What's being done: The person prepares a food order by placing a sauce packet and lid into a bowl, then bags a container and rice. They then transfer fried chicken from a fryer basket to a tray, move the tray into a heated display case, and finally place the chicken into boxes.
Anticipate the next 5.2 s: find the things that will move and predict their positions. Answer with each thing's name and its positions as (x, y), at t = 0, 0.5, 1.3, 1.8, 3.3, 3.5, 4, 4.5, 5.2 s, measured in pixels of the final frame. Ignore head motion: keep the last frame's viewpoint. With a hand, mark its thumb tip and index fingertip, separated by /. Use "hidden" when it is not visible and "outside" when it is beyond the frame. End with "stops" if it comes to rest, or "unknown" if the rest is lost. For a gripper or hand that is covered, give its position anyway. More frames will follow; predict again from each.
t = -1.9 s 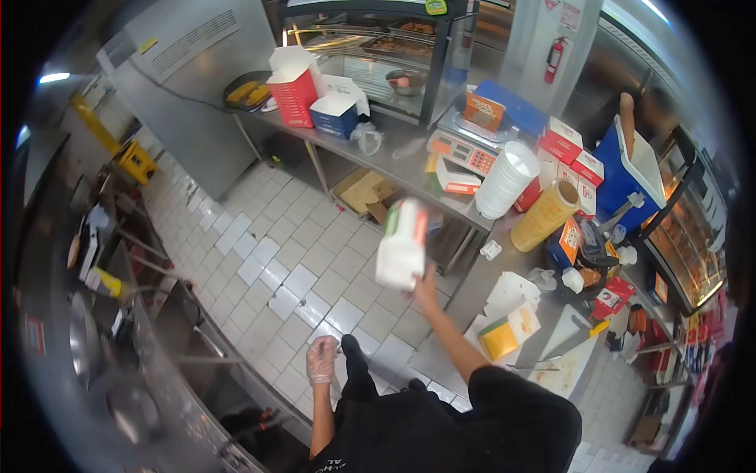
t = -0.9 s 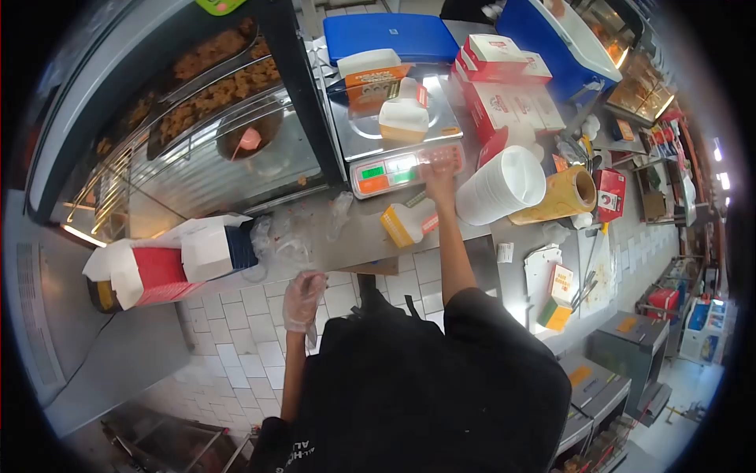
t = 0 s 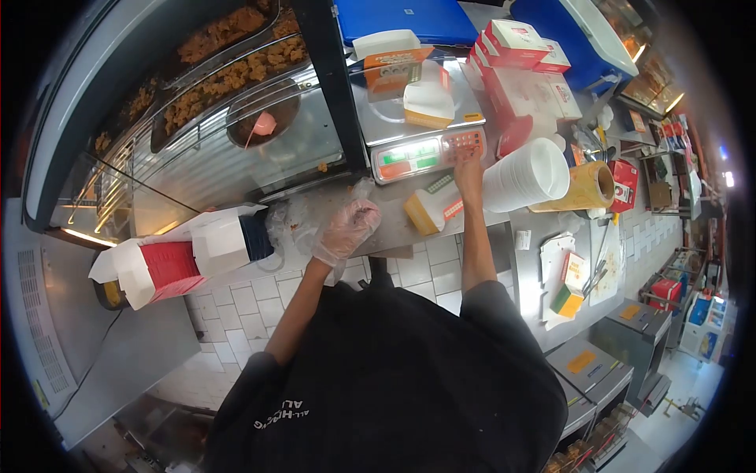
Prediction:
rectangular steel tray: (128, 109) (128, 109) (128, 109) (128, 110) (144, 124) (153, 130) (190, 216) (368, 373) (380, 406)
sliding glass door: (257, 109) (271, 111) (158, 169) (127, 182) (127, 182) hidden hidden hidden hidden
left hand: (375, 217)/(377, 215) (346, 188)/(344, 171) (238, 172)/(216, 158) (184, 174)/(186, 174) (115, 168)/(117, 143) (113, 193)/(124, 172) (118, 225)/(133, 196) (286, 320)/(296, 303) (376, 352)/(376, 335)
right hand: (462, 155)/(473, 147) (280, 188)/(281, 149) (155, 156)/(156, 130) (127, 110)/(134, 111) (123, 195)/(133, 209) (139, 196)/(146, 182) (243, 325)/(247, 304) (376, 431)/(381, 422) (358, 453)/(362, 444)

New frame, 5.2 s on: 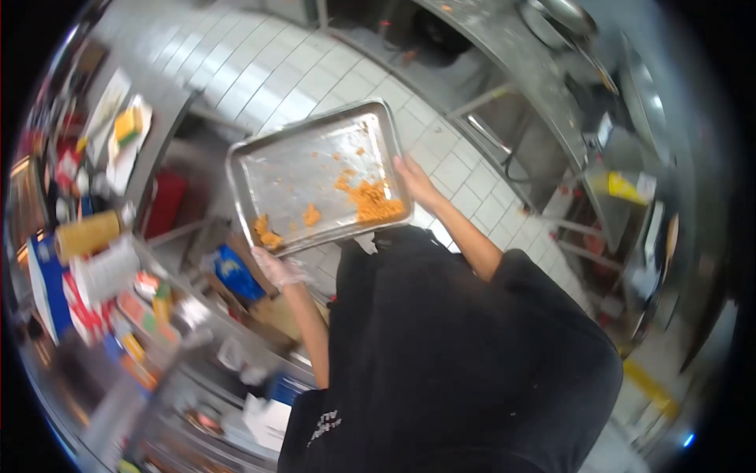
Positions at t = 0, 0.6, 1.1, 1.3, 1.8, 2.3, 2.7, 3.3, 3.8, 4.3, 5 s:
rectangular steel tray: (319, 177) (491, 159) (526, 137) (520, 132) (521, 142) (518, 140) (500, 132) (471, 159) (326, 15) outside outside
left hand: (251, 248)/(255, 244) (368, 185)/(372, 190) (405, 204)/(406, 210) (397, 206)/(398, 211) (408, 207)/(408, 212) (408, 209)/(408, 215) (405, 210)/(405, 215) (356, 192)/(356, 196) (277, 61)/(290, 84) (188, 3)/(191, 4) outside
right hand: (396, 156)/(393, 150) (512, 193)/(510, 192) (541, 157)/(544, 160) (530, 134)/(539, 132) (533, 123)/(545, 118) (531, 127)/(543, 122) (521, 130)/(531, 125) (485, 161)/(500, 162) (365, 35)/(380, 20) outside unknown

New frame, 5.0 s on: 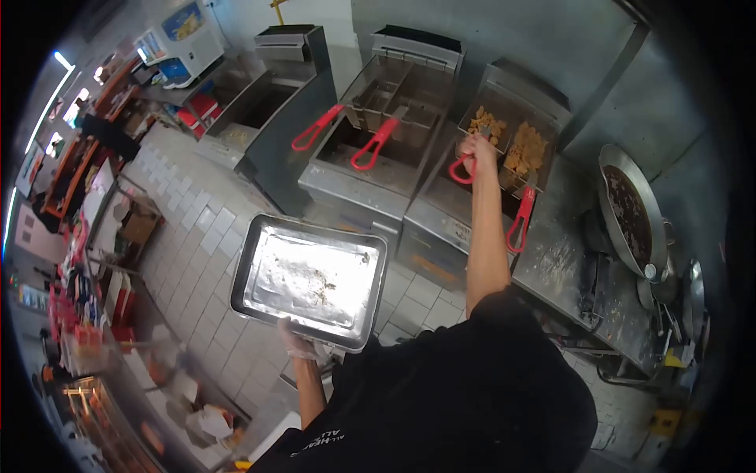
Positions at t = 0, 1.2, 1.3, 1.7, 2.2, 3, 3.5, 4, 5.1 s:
rectangular steel tray: (310, 280) (385, 304) (391, 309) (413, 311) (409, 296) (405, 280) (410, 291) (404, 282) (299, 291)
wire fryer basket with red handle: (484, 128) (406, 264) (408, 274) (412, 271) (417, 238) (430, 197) (424, 195) (445, 184) (493, 121)
left hand: (284, 319)/(290, 317) (348, 306)/(358, 298) (352, 313)/(362, 301) (366, 321)/(379, 303) (374, 309)/(389, 288) (361, 298)/(377, 285) (366, 307)/(379, 288) (354, 308)/(368, 290) (263, 328)/(275, 312)
right hand: (474, 131)/(474, 135) (509, 402)/(511, 400) (501, 404)/(504, 398) (501, 392)/(504, 386) (511, 374)/(508, 360) (528, 354)/(524, 334) (522, 354)/(517, 336) (519, 355)/(521, 335) (474, 133)/(475, 131)

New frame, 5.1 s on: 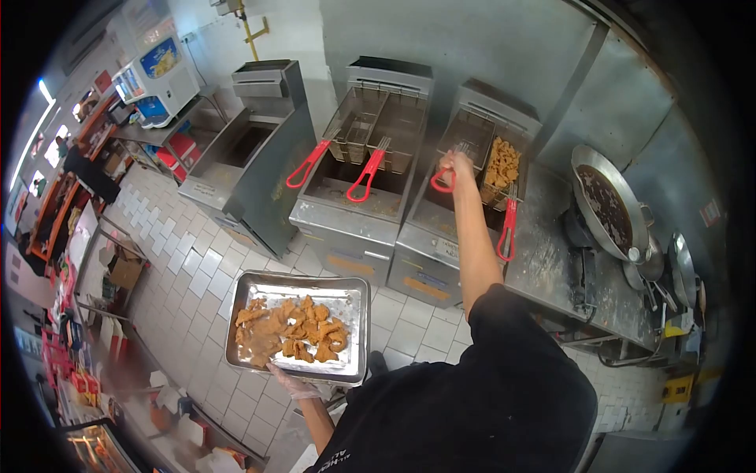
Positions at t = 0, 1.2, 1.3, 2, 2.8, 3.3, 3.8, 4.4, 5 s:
rectangular steel tray: (299, 325) (309, 319) (315, 320) (497, 326) (531, 299) (529, 281) (532, 274) (523, 282) (456, 293)
wire fryer basket with red handle: (502, 169) (517, 155) (521, 154) (573, 248) (558, 263) (562, 242) (565, 212) (561, 219) (554, 187)
left hand: (268, 364)/(277, 348) (271, 350)/(281, 338) (278, 350)/(286, 338) (466, 336)/(469, 328) (503, 302)/(503, 295) (500, 286)/(493, 281) (509, 281)/(492, 278) (489, 290)/(494, 278) (413, 313)/(416, 295)
right hand: (451, 154)/(451, 152) (533, 190)/(530, 196) (542, 198)/(539, 204) (592, 341)/(590, 347) (572, 361)/(575, 358) (575, 352)/(578, 349) (586, 333)/(586, 327) (577, 327)/(580, 320) (577, 272)/(573, 280)

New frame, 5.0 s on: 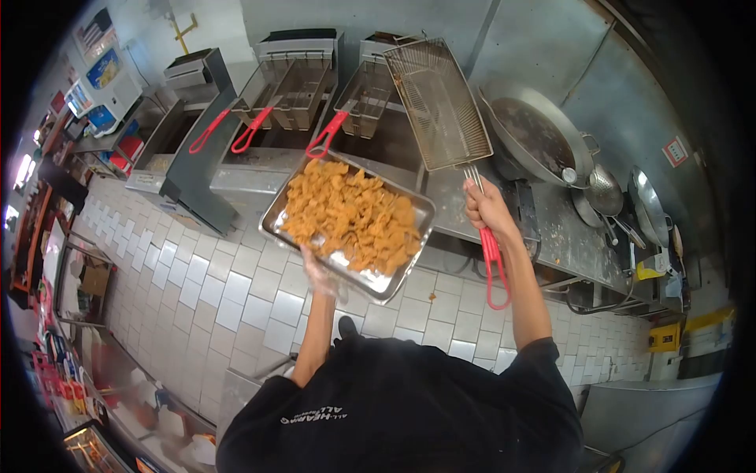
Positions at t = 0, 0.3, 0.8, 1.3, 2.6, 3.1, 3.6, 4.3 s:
rectangular steel tray: (347, 225) (300, 243) (273, 293) (326, 414) (255, 268) (272, 304) (438, 307) (524, 361)
wire fryer basket with red handle: (437, 104) (417, 96) (411, 90) hidden hidden hidden hidden hidden
sliding glass door: hidden hidden hidden hidden (427, 338) (342, 415) (307, 439) (195, 390)
left hand: (301, 245)/(311, 232) (258, 274)/(269, 260) (261, 353)/(258, 331) (354, 440)/(325, 413) (328, 279)/(310, 324) (332, 270)/(349, 321) (476, 247)/(488, 284) (567, 291)/(571, 329)
right hand: (469, 181)/(467, 191) (434, 124)/(430, 132) (387, 119)/(388, 119) (282, 99)/(276, 106) (227, 215)/(206, 240) (193, 296)/(195, 327) (335, 463)/outside (198, 429)/(178, 447)

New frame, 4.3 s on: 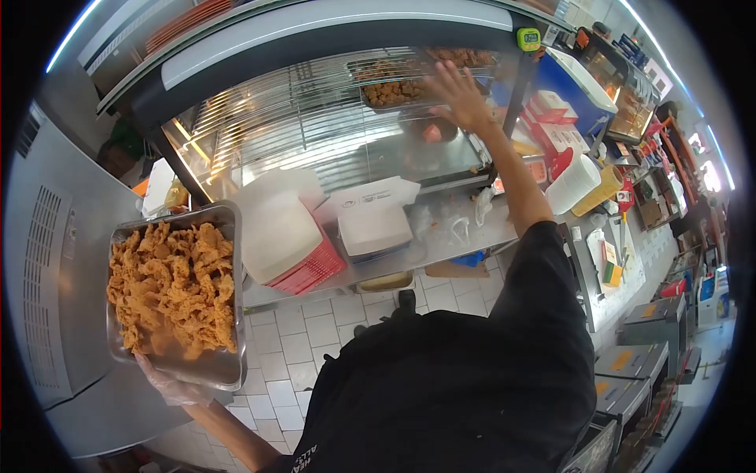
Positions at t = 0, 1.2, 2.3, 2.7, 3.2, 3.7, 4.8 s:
rectangular steel tray: (177, 296) (164, 293) (217, 238) (233, 183) (224, 146) (226, 130) (277, 92)
sliding glass door: (431, 118) (398, 117) stops
sliding glass door: (266, 136) (343, 126) (389, 119) stops
left hand: (143, 354)/(143, 326) (112, 334)/(122, 307) (116, 247)/(140, 224) (164, 190)/(167, 172) (161, 144)/(163, 139) (167, 133)/(170, 126) (218, 108)/(207, 95)
right hand: (431, 109)/(426, 78) (245, 148)/(224, 135) (315, 134)/(313, 128) (287, 187)/(299, 167) (243, 152)/(259, 135) (214, 150)/(243, 132) (275, 197)/(269, 188)

